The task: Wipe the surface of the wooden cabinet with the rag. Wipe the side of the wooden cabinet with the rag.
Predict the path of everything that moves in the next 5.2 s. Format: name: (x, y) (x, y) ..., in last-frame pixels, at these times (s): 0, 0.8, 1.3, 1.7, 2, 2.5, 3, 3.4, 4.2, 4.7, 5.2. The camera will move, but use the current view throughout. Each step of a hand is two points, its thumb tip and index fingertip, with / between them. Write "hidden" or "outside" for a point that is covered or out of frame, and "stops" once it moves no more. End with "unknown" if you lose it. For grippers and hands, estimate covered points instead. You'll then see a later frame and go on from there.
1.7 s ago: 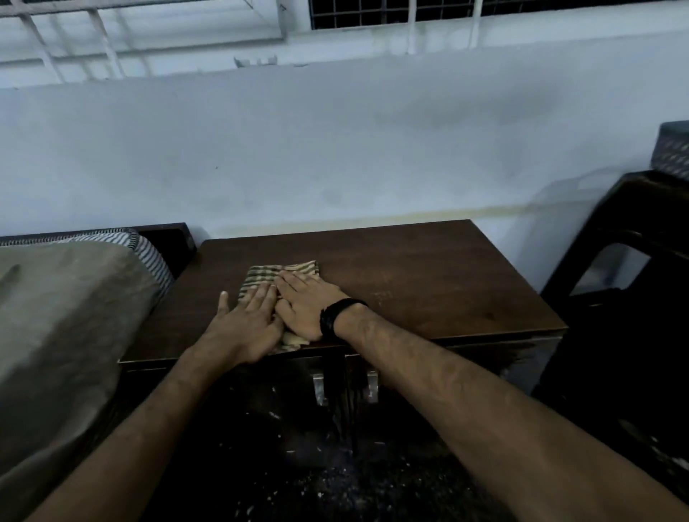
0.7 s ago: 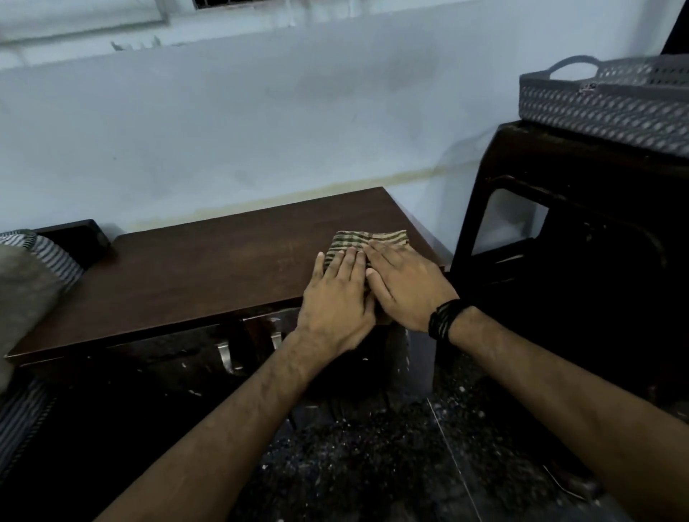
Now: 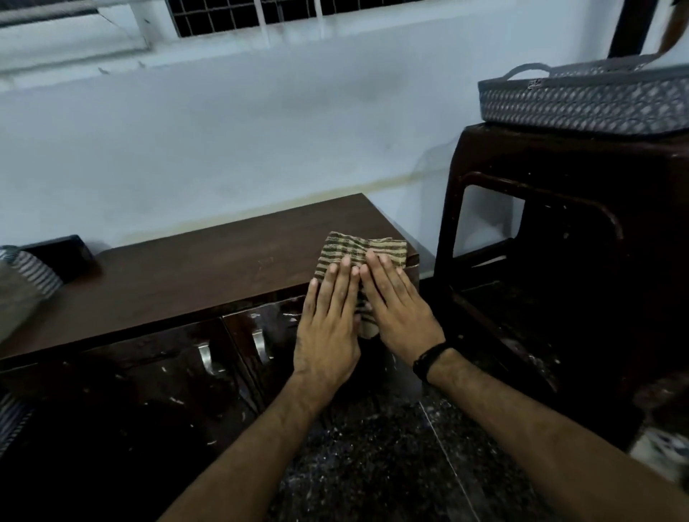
green and beige checkered rag: (362, 258) (385, 286) (394, 279) (397, 257) (399, 291) (401, 260) (400, 321) (389, 333) (400, 352) (402, 369) (402, 368)
left hand: (355, 316)/(347, 268) (368, 325)/(369, 294) (378, 327)/(385, 286) (380, 313)/(394, 268) (383, 344)/(398, 298) (381, 314)/(396, 270) (386, 375)/(399, 335) (391, 354)/(387, 354) (381, 358)/(390, 373) (377, 362)/(393, 389) (379, 369)/(397, 396)
right hand: (379, 302)/(369, 263) (380, 313)/(389, 282) (388, 309)/(403, 274) (393, 292)/(420, 259) (392, 322)/(420, 291) (398, 293)/(422, 263) (391, 346)/(422, 320) (397, 335)/(413, 311) (410, 357)/(419, 347) (406, 377)/(417, 372) (409, 378)/(413, 371)

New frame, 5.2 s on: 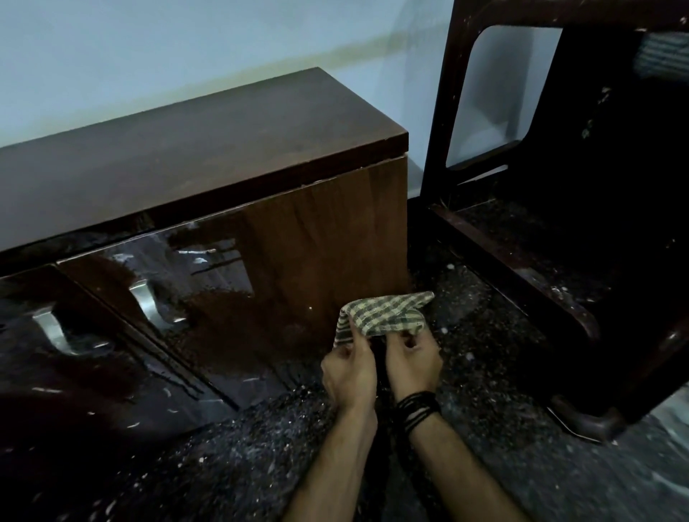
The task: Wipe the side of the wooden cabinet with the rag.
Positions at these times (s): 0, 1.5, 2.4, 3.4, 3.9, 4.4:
green and beige checkered rag: (382, 314) (369, 336) (378, 344) (383, 340) (332, 370) (276, 348)
left hand: (352, 317)/(376, 351) (365, 342)/(350, 342) (364, 337)/(378, 354) (369, 337)/(366, 341) (316, 371)/(327, 389) (257, 347)/(269, 345)
right hand: (392, 326)/(396, 316) (391, 334)/(396, 330) (389, 331)/(400, 347) (393, 335)/(411, 337) (342, 362)/(361, 365) (285, 343)/(313, 345)

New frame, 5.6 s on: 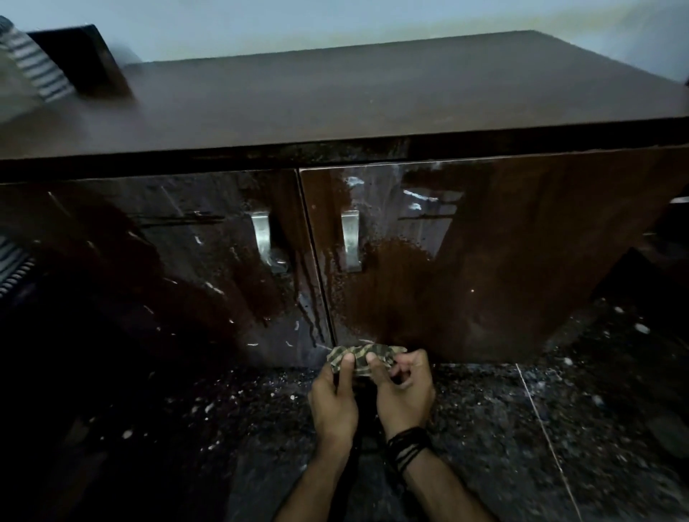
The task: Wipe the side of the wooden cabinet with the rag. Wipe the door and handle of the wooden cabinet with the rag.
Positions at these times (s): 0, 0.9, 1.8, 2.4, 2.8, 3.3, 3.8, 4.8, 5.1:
green and beige checkered rag: (362, 357) (358, 346) (358, 287) (425, 240) (431, 204) (358, 177) (459, 177) (341, 223) (344, 261)
left hand: (349, 351)/(356, 359) (337, 341)/(342, 342) (336, 281)/(346, 287) (408, 239)/(415, 267) (413, 201)/(416, 264) (338, 170)/(351, 208) (452, 156)/(417, 214) (322, 214)/(331, 270) (328, 242)/(333, 299)
right hand: (372, 355)/(393, 365) (368, 342)/(389, 353) (367, 282)/(399, 295) (443, 226)/(479, 244) (454, 189)/(497, 203) (373, 163)/(418, 183) (488, 164)/(525, 189) (356, 203)/(389, 223) (357, 244)/(389, 263)

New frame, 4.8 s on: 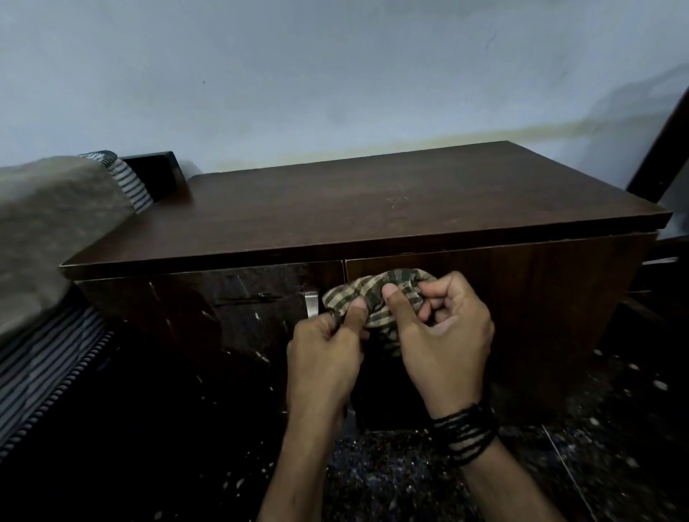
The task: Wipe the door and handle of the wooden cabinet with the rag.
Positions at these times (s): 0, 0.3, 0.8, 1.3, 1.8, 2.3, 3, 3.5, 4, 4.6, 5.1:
green and beige checkered rag: (377, 299) (380, 329) (379, 302) (381, 343) (386, 357) (413, 343) (383, 339) (383, 337) (383, 347) (388, 333) (382, 336)
left hand: (360, 292)/(370, 337) (365, 314)/(373, 362) (364, 290)/(371, 334) (371, 340)/(374, 367) (374, 355)/(374, 380) (405, 348)/(407, 388) (360, 337)/(388, 369) (363, 326)/(383, 359) (375, 318)/(365, 358) (376, 303)/(364, 356) (371, 318)/(376, 362)
right hand: (388, 284)/(416, 298) (391, 315)/(417, 330) (388, 284)/(418, 296) (392, 342)/(417, 355) (395, 362)/(416, 373) (424, 336)/(446, 345) (407, 317)/(401, 296) (406, 327)/(396, 309) (396, 359)/(408, 361) (403, 322)/(405, 312) (402, 315)/(394, 304)

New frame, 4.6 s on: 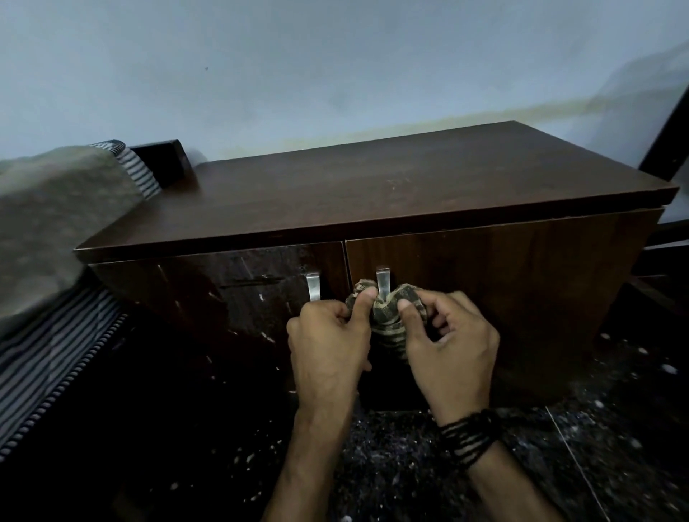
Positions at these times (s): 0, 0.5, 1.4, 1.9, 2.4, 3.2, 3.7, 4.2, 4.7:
green and beige checkered rag: (388, 312) (382, 316) (386, 310) (386, 316) (386, 315) (388, 345) (478, 335) (493, 341) (429, 364)
left hand: (376, 284)/(365, 335) (371, 298)/(377, 341) (375, 283)/(368, 336) (376, 286)/(370, 334) (379, 287)/(370, 336) (375, 325)/(381, 367) (456, 333)/(470, 346) (472, 336)/(487, 345) (412, 351)/(424, 365)
right hand: (403, 302)/(405, 292) (402, 295)/(394, 285) (403, 285)/(400, 279) (403, 297)/(404, 291) (406, 296)/(406, 289) (412, 332)/(414, 333) (515, 325)/(523, 326) (515, 332)/(528, 333) (440, 355)/(454, 355)

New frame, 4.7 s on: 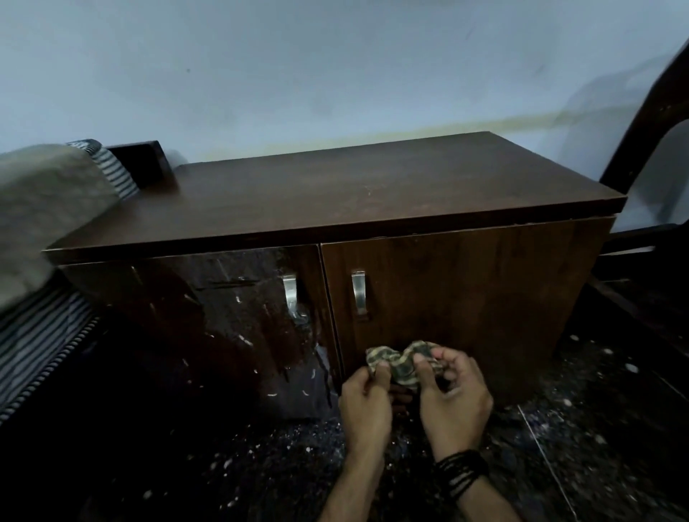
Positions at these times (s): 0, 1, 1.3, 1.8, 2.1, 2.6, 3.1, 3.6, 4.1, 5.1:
green and beige checkered rag: (405, 365) (293, 330) (295, 333) (320, 384) (307, 338) (305, 353) (312, 392) (322, 419) (282, 409) (217, 319)
left hand: (388, 353)/(400, 367) (266, 326)/(283, 343) (280, 322)/(282, 346) (307, 371)/(311, 391) (285, 329)/(296, 349) (289, 345)/(288, 365) (301, 387)/(300, 404) (310, 415)/(313, 427) (266, 406)/(277, 423) (196, 310)/(207, 338)
right hand: (416, 356)/(428, 356) (298, 343)/(321, 337) (301, 347)/(325, 350) (329, 389)/(351, 394) (317, 344)/(341, 350) (312, 366)/(340, 373) (323, 407)/(344, 410) (332, 430)/(346, 432) (290, 413)/(306, 417) (234, 329)/(251, 338)

